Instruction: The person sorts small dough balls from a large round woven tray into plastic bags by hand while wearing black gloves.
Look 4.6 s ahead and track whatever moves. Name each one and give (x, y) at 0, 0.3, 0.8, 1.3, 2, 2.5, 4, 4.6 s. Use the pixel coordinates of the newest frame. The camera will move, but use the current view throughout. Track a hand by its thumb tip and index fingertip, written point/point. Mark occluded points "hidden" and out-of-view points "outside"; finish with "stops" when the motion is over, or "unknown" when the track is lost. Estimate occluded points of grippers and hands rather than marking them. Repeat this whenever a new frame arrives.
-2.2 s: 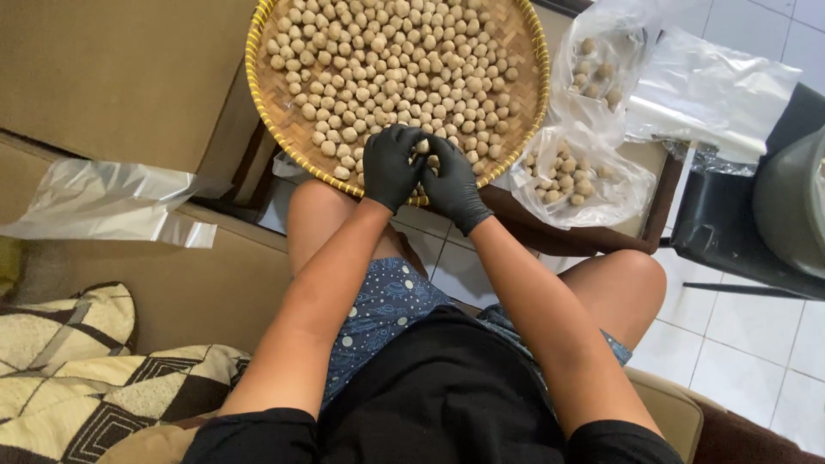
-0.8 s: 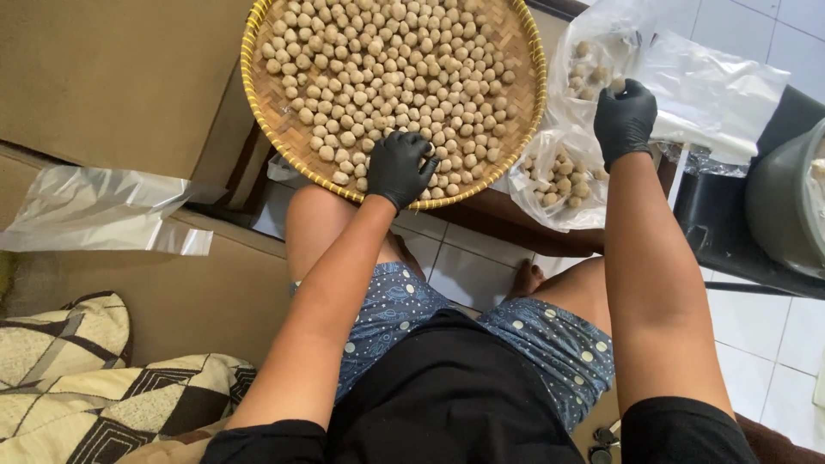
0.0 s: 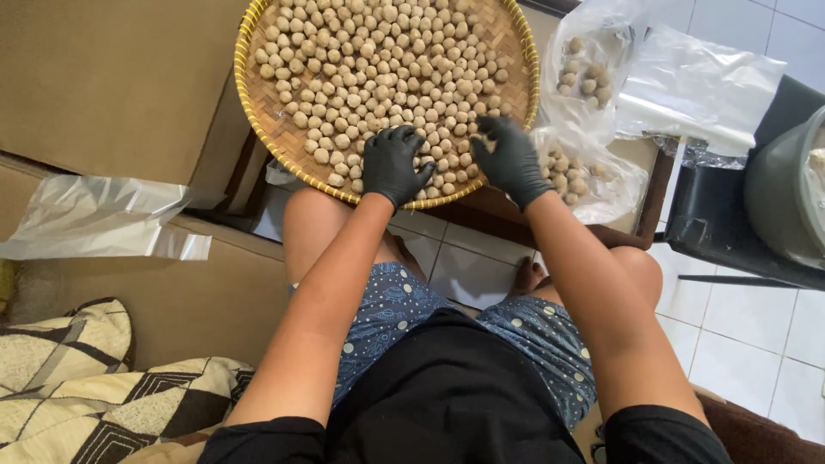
small handful of dough balls: hidden hidden hidden hidden (449, 159) (431, 150) (437, 147) (441, 145)
left hand: (429, 167)/(420, 146) (416, 154)/(412, 146) (430, 169)/(421, 144) (424, 160)/(408, 142) (429, 168)/(421, 148) (426, 163)/(426, 133) (422, 154)/(423, 134) (419, 150)/(419, 136)
right hand: (475, 139)/(477, 123) (434, 172)/(445, 140) (443, 164)/(452, 144) (446, 166)/(453, 146) (447, 165)/(446, 154) (426, 154)/(429, 139) (429, 149)/(434, 137) (432, 155)/(438, 133)

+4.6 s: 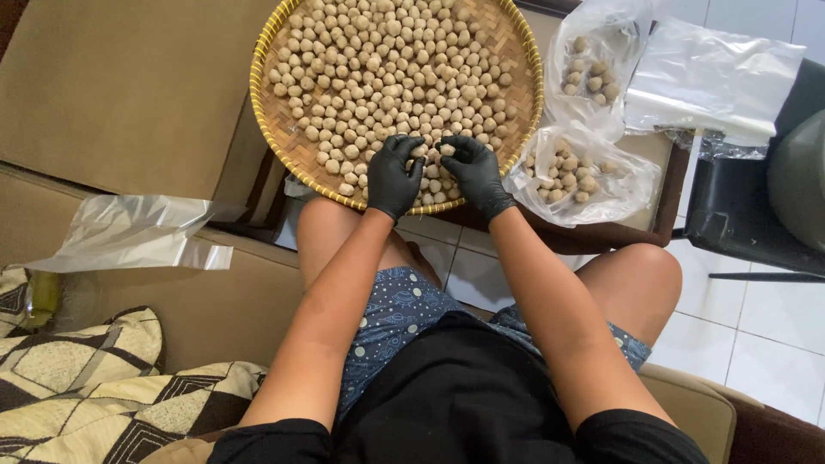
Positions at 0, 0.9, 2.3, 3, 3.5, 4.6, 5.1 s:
small handful of dough balls: (447, 150) (452, 148) (441, 154) (602, 64) hidden hidden hidden
left hand: (424, 155)/(424, 141) (423, 152)/(425, 136) (435, 164)/(432, 148) (434, 160)/(434, 150) (435, 160)/(436, 152) (431, 159)/(430, 148) (428, 162)/(418, 151)
right hand: (439, 159)/(444, 137) (444, 153)/(449, 136) (432, 156)/(437, 146) (588, 58)/(590, 70) (606, 78)/(603, 84) (504, 90)/(510, 72) (445, 162)/(452, 139)

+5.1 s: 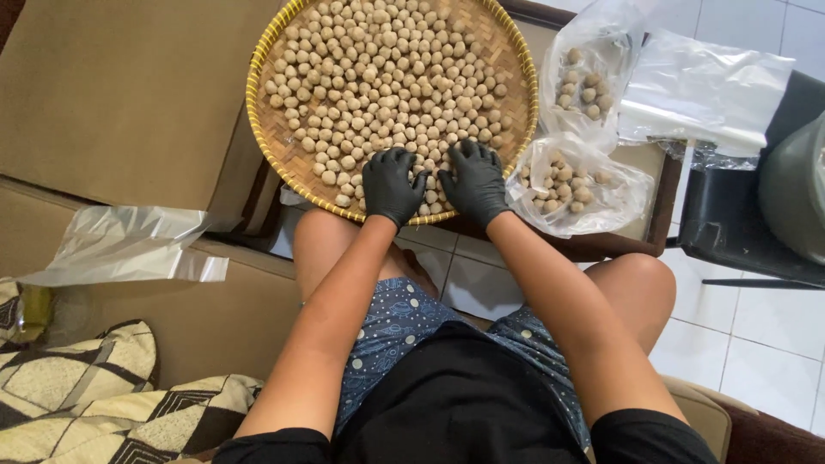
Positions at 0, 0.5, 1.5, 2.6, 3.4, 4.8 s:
small handful of dough balls: hidden hidden hidden hidden (439, 172) (468, 164)
left hand: (424, 173)/(413, 162) (425, 174)/(415, 162) (424, 174)/(419, 157) (425, 175)/(419, 159) (428, 181)/(431, 157) (432, 176)/(427, 159)
right hand: (441, 173)/(447, 150) (445, 171)/(453, 145) (453, 174)/(449, 150) (455, 172)/(455, 160) (428, 169)/(431, 162) (468, 145)/(456, 140)

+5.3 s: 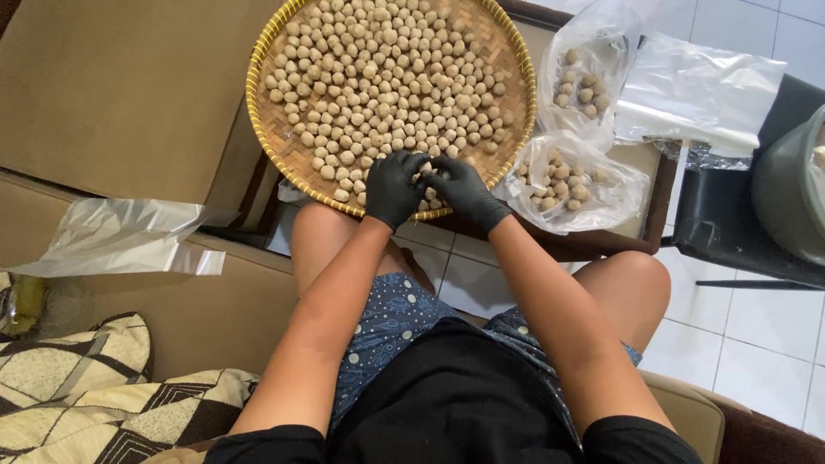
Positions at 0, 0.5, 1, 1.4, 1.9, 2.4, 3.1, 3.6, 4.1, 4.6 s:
small beige dough ball: hidden hidden hidden (459, 146) (466, 158) (504, 177) (577, 184) hidden hidden hidden
right hand: (418, 175)/(424, 161) (480, 137)/(465, 125) (489, 127)/(483, 150) (447, 144)/(454, 138) (464, 159)/(459, 145) (503, 174)/(499, 173) (562, 177)/(577, 178) (576, 179)/(592, 168) (514, 174)/(520, 163) (446, 180)/(455, 154)

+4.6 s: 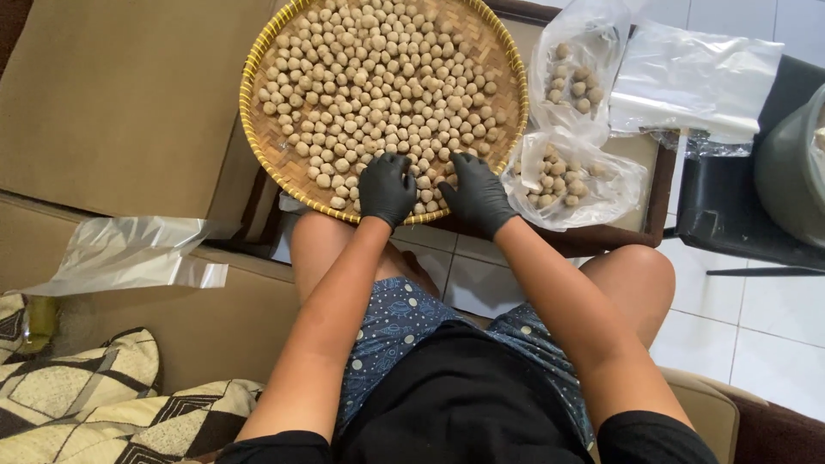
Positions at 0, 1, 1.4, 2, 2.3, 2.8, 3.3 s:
left hand: (412, 171)/(408, 165) (416, 174)/(404, 168) (406, 153)/(397, 145) (398, 132)/(385, 123) (387, 137)/(381, 127) (400, 148)/(385, 138) (378, 141)/(376, 122)
right hand: (441, 184)/(449, 157) (432, 181)/(445, 175) stops

